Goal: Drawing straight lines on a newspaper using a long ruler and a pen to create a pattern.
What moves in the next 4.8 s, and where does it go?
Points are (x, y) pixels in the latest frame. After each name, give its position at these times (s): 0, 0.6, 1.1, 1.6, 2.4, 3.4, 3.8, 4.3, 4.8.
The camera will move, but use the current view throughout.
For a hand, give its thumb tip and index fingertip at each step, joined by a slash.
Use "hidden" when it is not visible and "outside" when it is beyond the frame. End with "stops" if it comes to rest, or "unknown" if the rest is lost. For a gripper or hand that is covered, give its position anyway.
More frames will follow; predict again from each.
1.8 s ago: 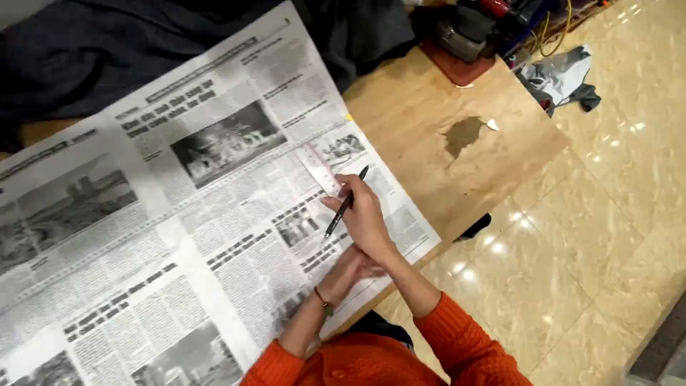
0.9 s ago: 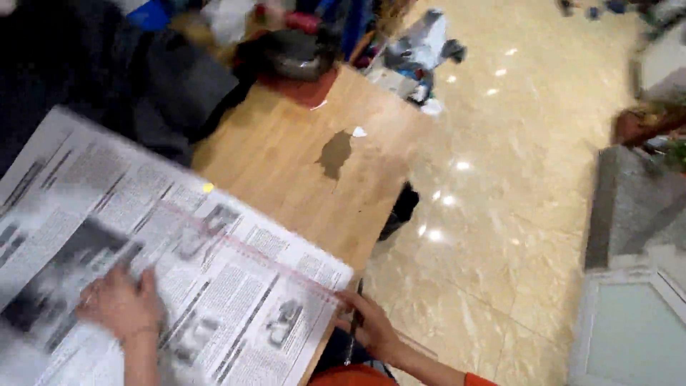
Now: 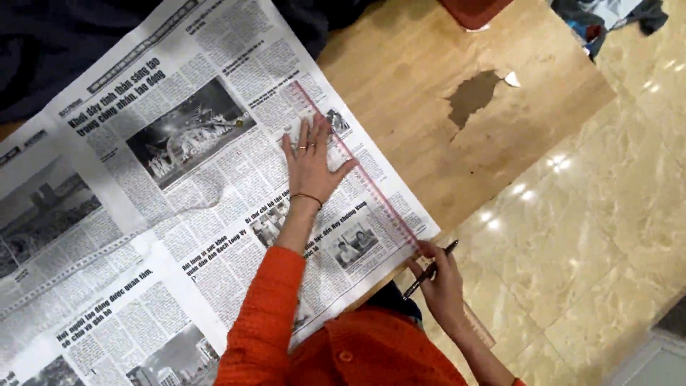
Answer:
clear ruler with red markings: (390, 217) (393, 216) (393, 213) (394, 213) (394, 218) (370, 194) (388, 213) (390, 213) (393, 217)
black pen: (430, 269) (433, 271) (433, 274) (434, 273) (460, 272) (334, 90) (422, 203) (451, 249) (452, 285)
left hand: (359, 161)/(325, 118) (361, 163)/(328, 121) (363, 162)/(329, 124) (362, 161)/(328, 124) (362, 163)/(327, 125) (360, 183)/(325, 125) (359, 183)/(326, 125) (359, 182)/(324, 124) (362, 178)/(325, 125)
right hand: (409, 264)/(419, 245) (411, 260)/(424, 241) (411, 266)/(423, 246) (411, 264)/(423, 244) (446, 250)/(442, 235) (313, 89)/(315, 87) (391, 197)/(397, 208) (429, 244)/(430, 245) (427, 274)/(439, 277)

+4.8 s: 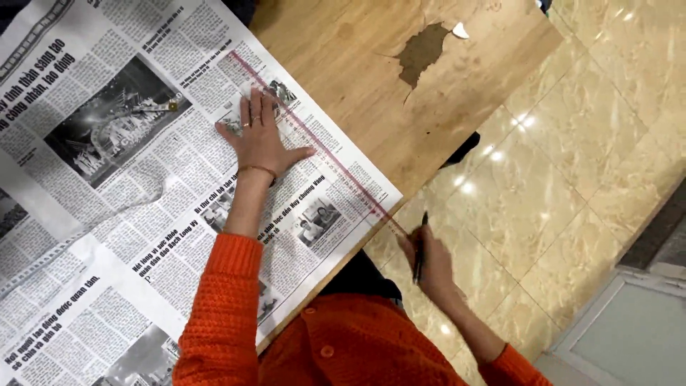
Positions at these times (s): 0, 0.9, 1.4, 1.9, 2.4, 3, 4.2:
clear ruler with red markings: (354, 188) (271, 229) (270, 246) (277, 237) (274, 245) (275, 245) (276, 252)
black pen: (420, 249) (351, 307) (364, 319) (363, 303) (357, 307) (358, 305) (314, 257)
white measuring tape: (70, 244) (20, 276) (28, 266) stops
left hand: (315, 150)/(269, 97) (171, 199)/(134, 175) (218, 199)/(186, 162) (224, 195)/(190, 161) (222, 193)/(190, 159) (220, 193)/(188, 161) (227, 205)/(186, 160)
right hand: (395, 241)/(407, 242) (334, 291)/(348, 305) (352, 299)/(362, 318) (348, 289)/(357, 295) (338, 299)/(348, 304) (341, 295)/(350, 301) (289, 247)/(288, 244)

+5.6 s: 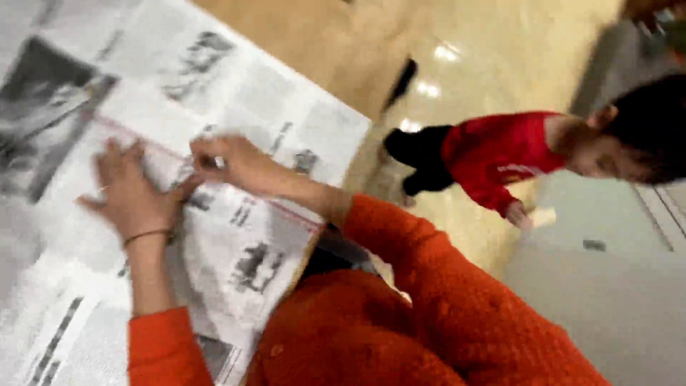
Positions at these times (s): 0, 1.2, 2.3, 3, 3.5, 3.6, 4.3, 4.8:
clear ruler with red markings: (252, 193) (268, 205) (208, 294) (202, 291) (204, 289) stops
black pen: (210, 162) (348, 237) (309, 323) (302, 320) (304, 314) stops
left hand: (199, 183)/(138, 146) (189, 173)/(123, 140) (131, 269)/(74, 246) (129, 263)/(78, 246) (131, 263)/(77, 246) (129, 264)/(77, 246) (132, 264)/(77, 245) (144, 267)/(80, 245)
right hand: (191, 174)/(204, 174) (330, 239)/(337, 234) (290, 319)/(301, 325) (282, 317)/(291, 319) (284, 312)/(292, 314) stops

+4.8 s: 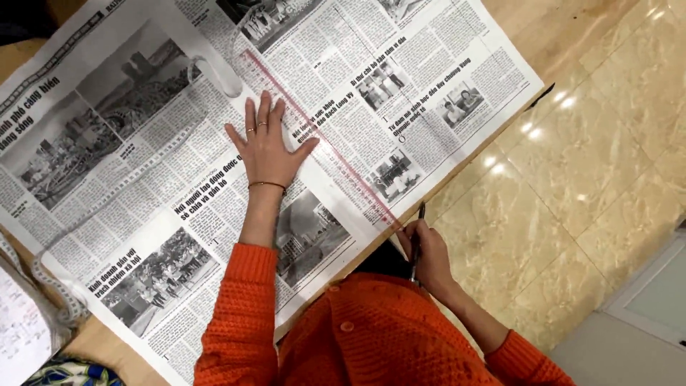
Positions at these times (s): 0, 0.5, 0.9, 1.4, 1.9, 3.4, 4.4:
black pen: (416, 242) (416, 242) (415, 242) (416, 241) (424, 221) (411, 205) (421, 193)
left hand: (318, 139)/(282, 102) (322, 147)/(282, 102) (321, 147)/(282, 101) (320, 148)/(283, 102) (319, 147)/(283, 102) (325, 161)/(280, 102) (324, 162)/(281, 104)
right hand: (398, 235)/(408, 237) (398, 233)/(407, 235) (397, 234)/(407, 238) (397, 232)/(407, 237) (408, 207)/(401, 193) (384, 210)/(392, 214) (385, 190)/(388, 191)

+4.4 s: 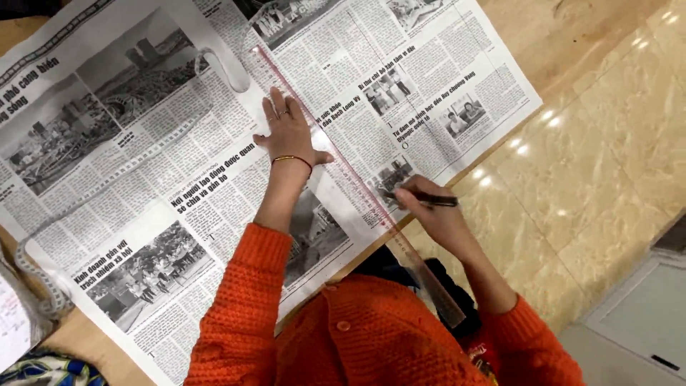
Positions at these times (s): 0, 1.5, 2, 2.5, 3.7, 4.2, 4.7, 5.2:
black pen: (427, 198) (308, 61) (421, 222) (430, 229) (292, 57) (306, 74) (418, 219) (428, 232)
left hand: (329, 162)/(289, 101) (334, 166)/(293, 109) (332, 172)/(296, 114) (334, 172)/(296, 113) stops
right hand: (392, 193)/(394, 194) (283, 61)/(290, 69) (396, 221)/(401, 222) (403, 225)/(408, 226) (272, 55)/(276, 63) (288, 80)/(292, 84) (390, 214)/(396, 219) (402, 226)/(412, 232)

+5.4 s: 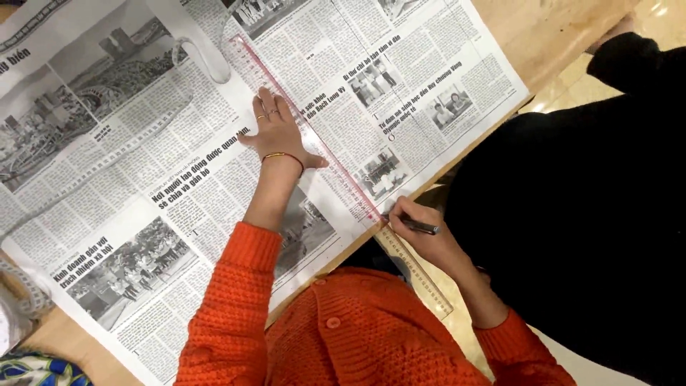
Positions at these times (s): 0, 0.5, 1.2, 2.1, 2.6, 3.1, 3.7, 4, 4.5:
clear ruler with red markings: (346, 182) (341, 175) (313, 144) (299, 199) (264, 225) (236, 239) (233, 242) stops
black pen: (414, 224) (409, 260) (418, 227) (367, 336) (346, 336) (325, 321) (318, 314) stops
white measuring tape: (145, 131) (145, 131) (145, 131) (96, 166) (88, 211) stops
left hand: (323, 168)/(277, 100) (325, 164)/(282, 103) (224, 224)/(178, 210) (117, 172)/(91, 157) (183, 226)/(156, 208) (184, 191)/(150, 159) stops
right hand: (384, 220)/(395, 225) (388, 245)/(400, 236) (398, 226)/(414, 231) (350, 320)/(361, 332) (329, 321)/(339, 332) (308, 306)/(318, 320) (304, 303)/(312, 318) stops

